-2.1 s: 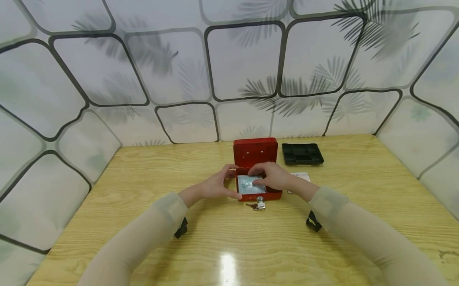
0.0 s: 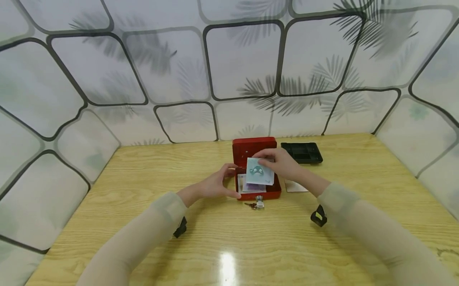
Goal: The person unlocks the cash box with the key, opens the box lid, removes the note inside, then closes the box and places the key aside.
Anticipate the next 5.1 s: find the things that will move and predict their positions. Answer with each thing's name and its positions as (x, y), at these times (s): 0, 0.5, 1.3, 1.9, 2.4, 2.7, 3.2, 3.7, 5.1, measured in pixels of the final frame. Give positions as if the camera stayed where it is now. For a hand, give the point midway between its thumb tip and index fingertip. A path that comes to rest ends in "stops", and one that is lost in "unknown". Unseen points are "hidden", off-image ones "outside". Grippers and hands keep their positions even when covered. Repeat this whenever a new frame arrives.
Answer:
teal note with cartoon figure: (260, 172) (282, 166) (320, 171) (331, 179) (327, 180) stops
right hand: (256, 160) (278, 154) (313, 159) (321, 166) (317, 171) (317, 172) (316, 171) (290, 167) (250, 181)

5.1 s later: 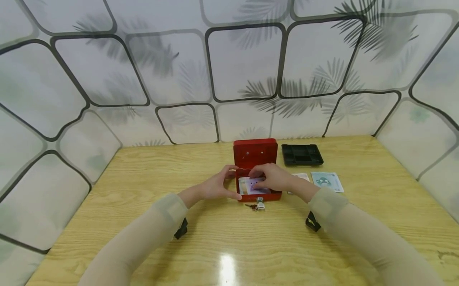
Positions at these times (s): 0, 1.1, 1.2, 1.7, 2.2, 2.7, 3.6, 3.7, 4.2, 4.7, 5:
purple note with cartoon figure: (257, 186) (260, 185) (260, 185) (261, 186) (268, 176) (301, 163) (359, 172) (362, 173) (362, 179) (357, 182) (358, 182)
right hand: (250, 182) (251, 181) (251, 181) (252, 181) (260, 167) (292, 152) (348, 160) (351, 161) (350, 169) (346, 174) (345, 173)

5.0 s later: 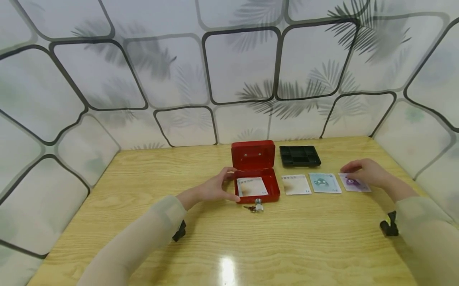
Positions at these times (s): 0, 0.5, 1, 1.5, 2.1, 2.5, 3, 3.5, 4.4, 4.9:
right hand: (342, 174) (318, 167) (275, 174) (250, 183) (248, 184) (249, 184) (251, 182) (251, 181) (251, 178) (253, 168)

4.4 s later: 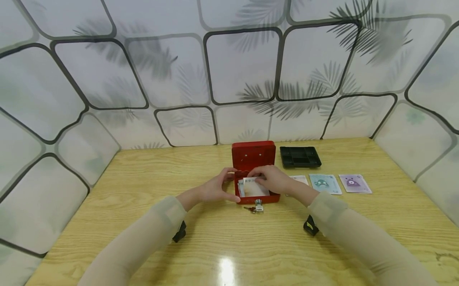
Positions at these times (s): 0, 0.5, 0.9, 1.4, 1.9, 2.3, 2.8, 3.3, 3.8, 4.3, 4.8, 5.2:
white and tan note: (255, 187) (256, 179) (266, 172) (291, 176) (306, 197) (302, 209) (302, 211) (303, 212) (299, 212) stops
right hand: (251, 179) (253, 169) (265, 160) (288, 164) (300, 185) (296, 197) (293, 202) (295, 203) (282, 187) (254, 180) (249, 183) (249, 184)

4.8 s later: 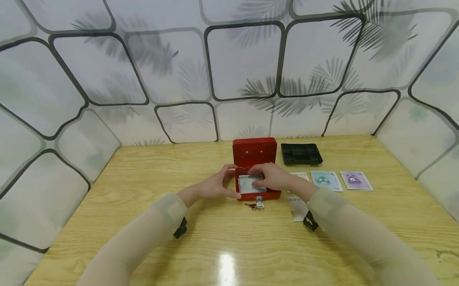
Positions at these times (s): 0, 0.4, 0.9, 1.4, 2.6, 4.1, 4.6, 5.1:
pale green note: (252, 184) (253, 184) (254, 184) (256, 185) (256, 183) (300, 175) (326, 188) (340, 203)
right hand: (249, 180) (249, 181) (250, 181) (250, 181) (250, 177) (292, 164) (316, 177) (327, 191)

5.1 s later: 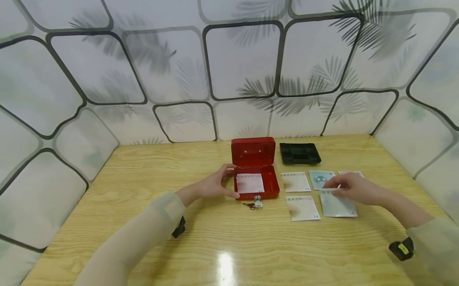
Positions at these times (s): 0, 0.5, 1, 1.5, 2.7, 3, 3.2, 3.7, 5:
right hand: (326, 191) (323, 197) (323, 198) (295, 180) (250, 178) (248, 180) (249, 181) (248, 181) (249, 186)

